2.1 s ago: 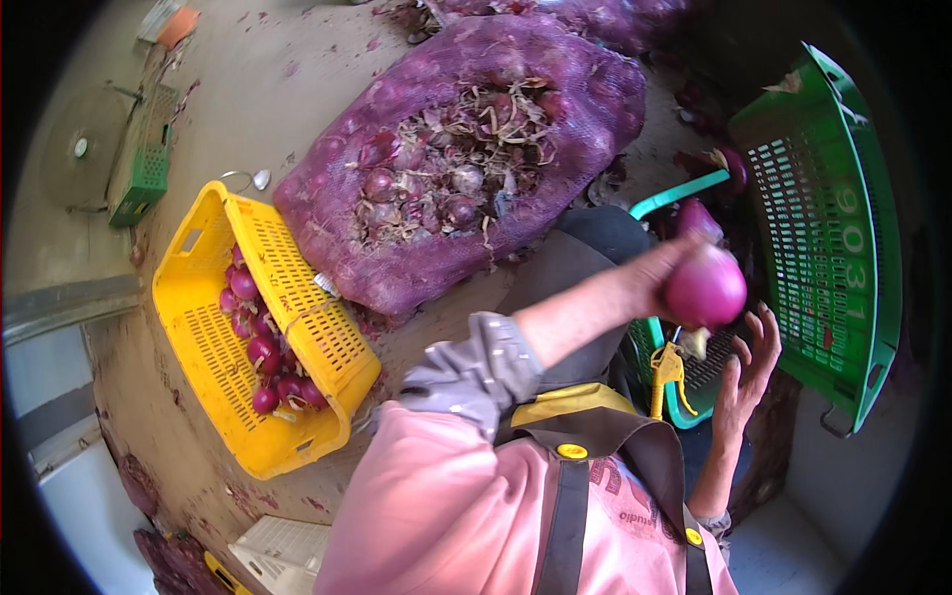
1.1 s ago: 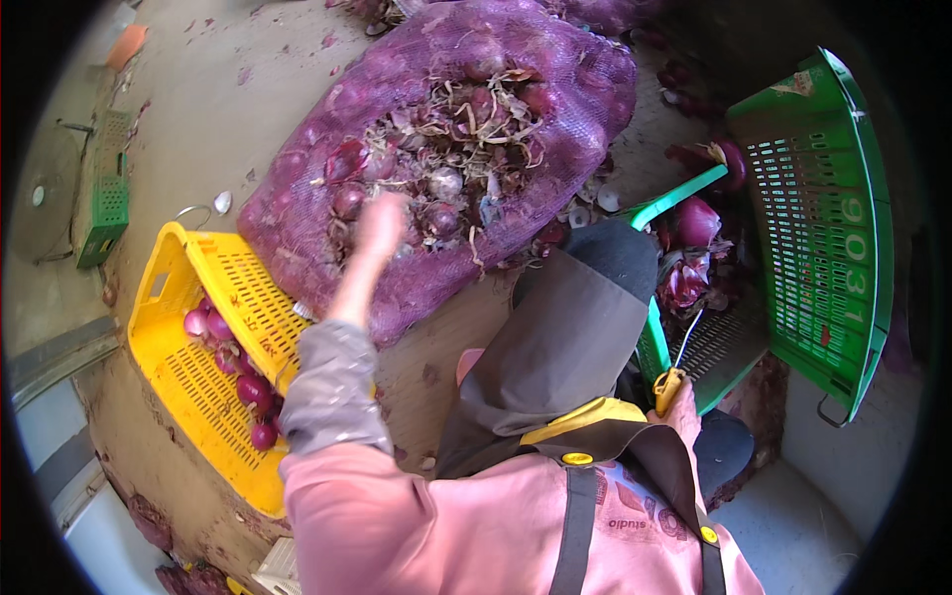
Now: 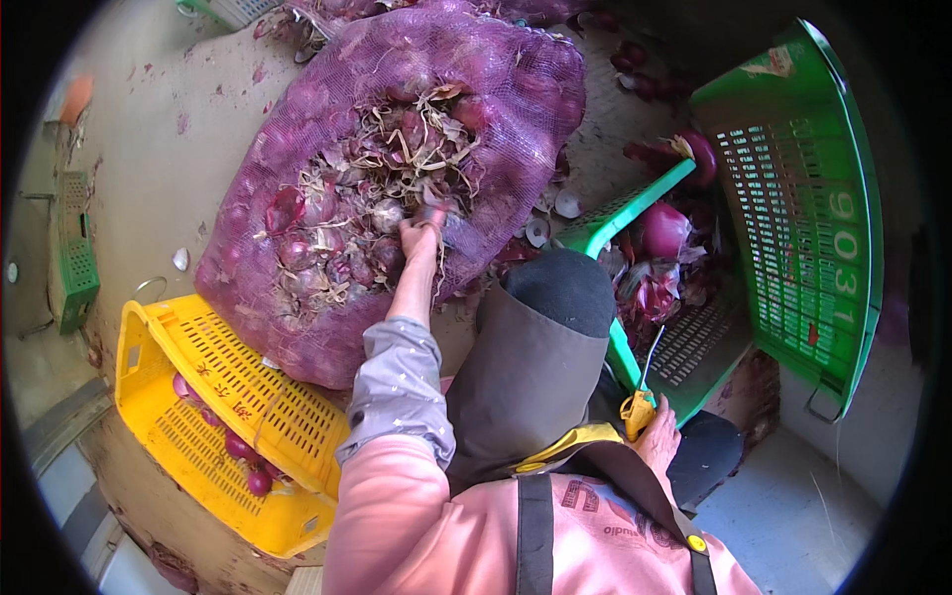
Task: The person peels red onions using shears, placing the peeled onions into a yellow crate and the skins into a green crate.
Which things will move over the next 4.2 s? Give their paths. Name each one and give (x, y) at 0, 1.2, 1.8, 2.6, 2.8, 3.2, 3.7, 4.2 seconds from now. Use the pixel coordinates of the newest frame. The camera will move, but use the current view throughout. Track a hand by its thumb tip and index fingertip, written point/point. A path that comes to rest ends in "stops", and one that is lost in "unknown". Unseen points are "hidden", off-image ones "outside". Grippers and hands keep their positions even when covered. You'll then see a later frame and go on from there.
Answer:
yellow-handled air gun tool: (638, 409) (666, 379) (678, 389) (687, 405) (689, 408) (678, 414) (697, 407) (672, 409)
red onion: (430, 208) (660, 242) (659, 243) (662, 247) (668, 254) (655, 248) (669, 262) (664, 249)
left hand: (438, 211)/(415, 211) (655, 215)/(652, 226) (650, 209)/(659, 228) (668, 217)/(670, 219) (673, 225)/(672, 227) (651, 212)/(662, 214) (674, 230)/(672, 222) (667, 217)/(665, 220)
right hand: (628, 435)/(665, 396) (653, 401)/(668, 382) (660, 415)/(676, 393) (676, 432)/(672, 416) (677, 431)/(676, 414) (668, 441)/(668, 421) (679, 433)/(685, 413) (659, 425)/(671, 405)

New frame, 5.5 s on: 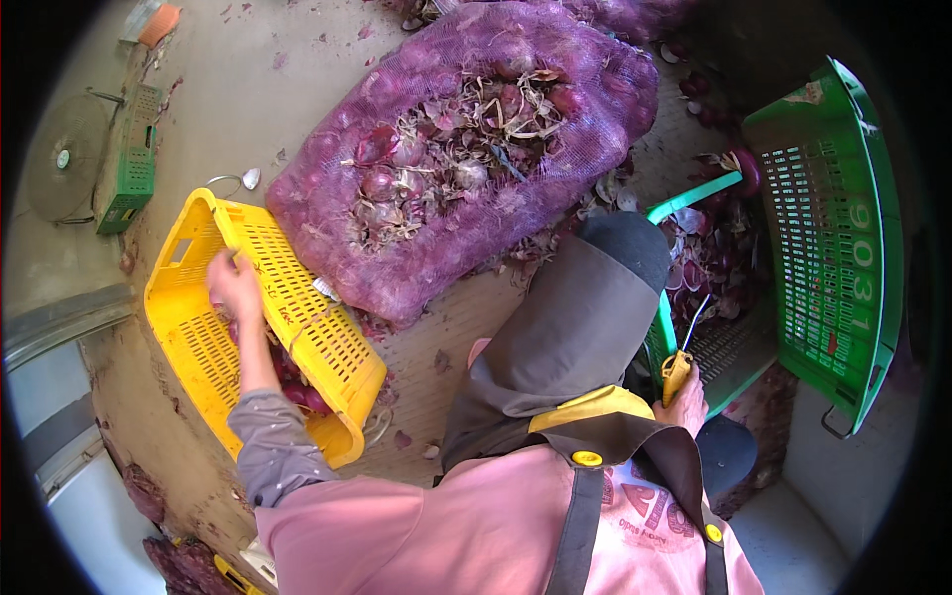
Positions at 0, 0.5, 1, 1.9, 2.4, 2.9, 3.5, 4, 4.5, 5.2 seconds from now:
yellow-handled air gun tool: (677, 372) (668, 388) (663, 387) (724, 390) (719, 366) (709, 355) (736, 372) (728, 380) (742, 378) (714, 381)
red onion with long sprout: hidden (467, 212) (564, 116) (703, 235) (705, 239) (700, 236) (702, 232) (698, 231) (700, 238) (709, 244)
left hand: (247, 254)/(239, 251) (487, 227)/(469, 200) (535, 110)/(560, 104) (709, 201)/(713, 215) (706, 202)/(707, 219) (710, 212)/(697, 205) (699, 195)/(703, 216) (701, 198)/(707, 206) (707, 214)/(706, 217) (709, 212)/(717, 217)
right hand: (664, 404)/(698, 364) (653, 420)/(692, 384) (643, 406)/(677, 388) (691, 399)/(701, 380) (689, 378)/(703, 361) (686, 367)/(697, 358) (708, 380)/(712, 366) (707, 388)/(707, 375) (706, 394)/(701, 383) (689, 388)/(695, 377)

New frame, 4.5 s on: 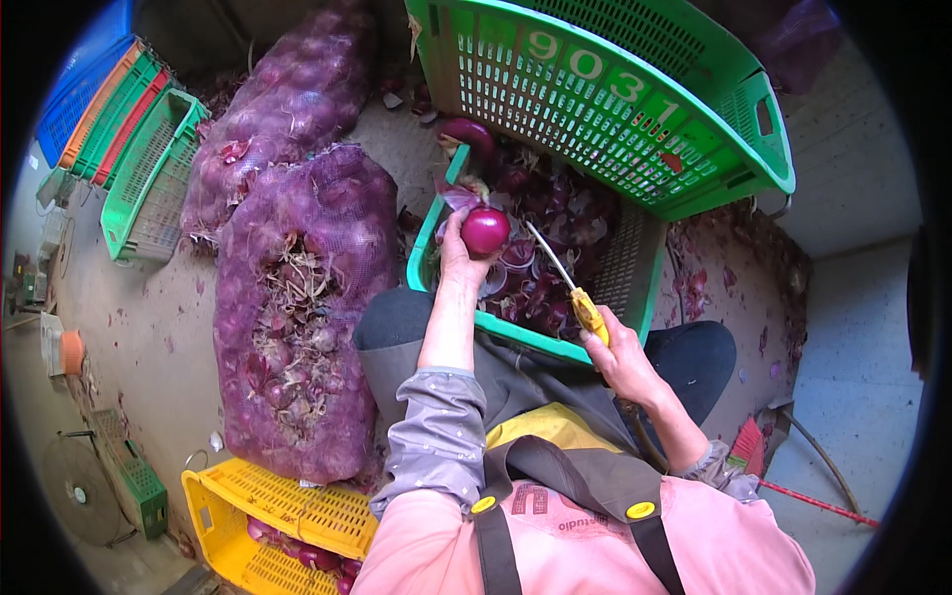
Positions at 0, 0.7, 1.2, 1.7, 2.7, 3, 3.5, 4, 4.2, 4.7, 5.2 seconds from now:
yellow-handled air gun tool: (588, 314) (581, 333) (551, 354) (550, 349) (578, 351) (571, 351) (557, 344) (562, 318) (555, 317) stops
red onion with long sprout: (485, 229) (489, 228) (542, 287) (285, 402) hidden hidden hidden hidden hidden hidden hidden
red onion: hidden hidden hidden hidden (344, 376) (321, 338) (419, 210) (468, 228) stops
left hand: (464, 211)/(478, 206) (459, 210)/(478, 200) (501, 242)/(520, 233) (252, 401)/(263, 378) (379, 400)/(371, 389) (319, 349)/(304, 341) (385, 205)/(425, 195) (442, 212)/(471, 214) stops
right hand: (581, 352)/(577, 341) (577, 353)/(582, 334) (544, 292)/(542, 273) (564, 360)/(565, 301) (593, 382)/(588, 326) (584, 376)/(589, 328) (563, 377)/(569, 329) (560, 344)/(563, 321) (553, 341)/(555, 321) (551, 347)/(552, 331) (549, 342)/(550, 315)

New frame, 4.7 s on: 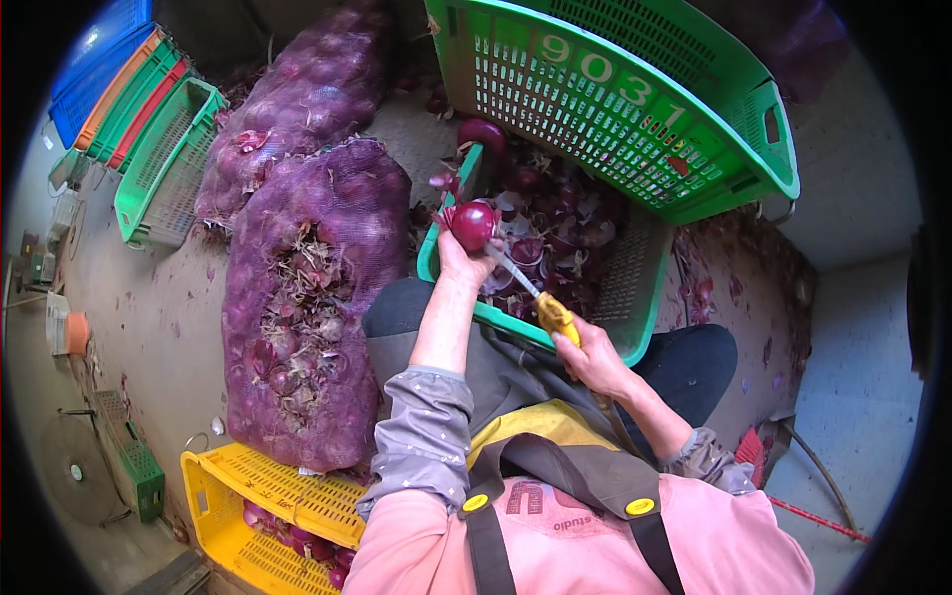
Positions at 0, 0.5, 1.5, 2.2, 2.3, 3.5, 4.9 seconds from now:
yellow-handled air gun tool: (555, 315) (553, 311) (574, 301) (585, 336) (586, 326) (607, 293) (554, 293)
red onion: (473, 225) (474, 225) (478, 220) (487, 232) (488, 227) hidden (364, 264)
left hand: (449, 208)/(482, 205) (444, 208)/(481, 203) (447, 203)/(486, 204) (461, 205)/(478, 198) (463, 203)/(480, 195) (540, 255)/(531, 226) (299, 286)/(342, 249)
right hand: (554, 340)/(555, 325) (552, 334)/(554, 309) (565, 331)/(565, 317) (586, 349)/(582, 327) (585, 351)/(580, 329) (591, 232)/(592, 227) (589, 307)/(589, 266)

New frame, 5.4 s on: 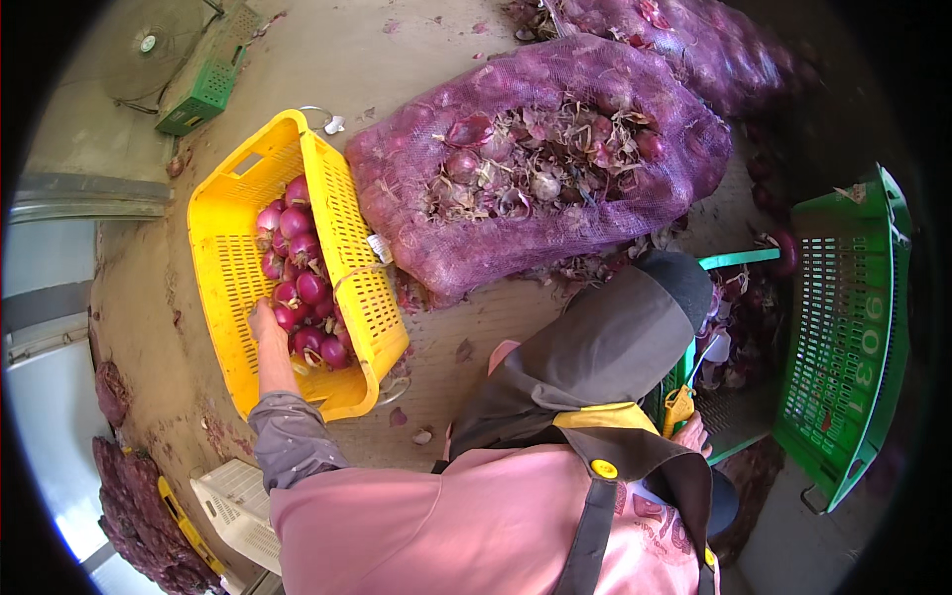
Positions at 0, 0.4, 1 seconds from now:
left hand: (266, 288)/(269, 288) (443, 198)/(439, 189) (487, 208)/(457, 182)
right hand: (657, 438)/(699, 412) (665, 456)/(702, 429) (659, 449)/(699, 425)

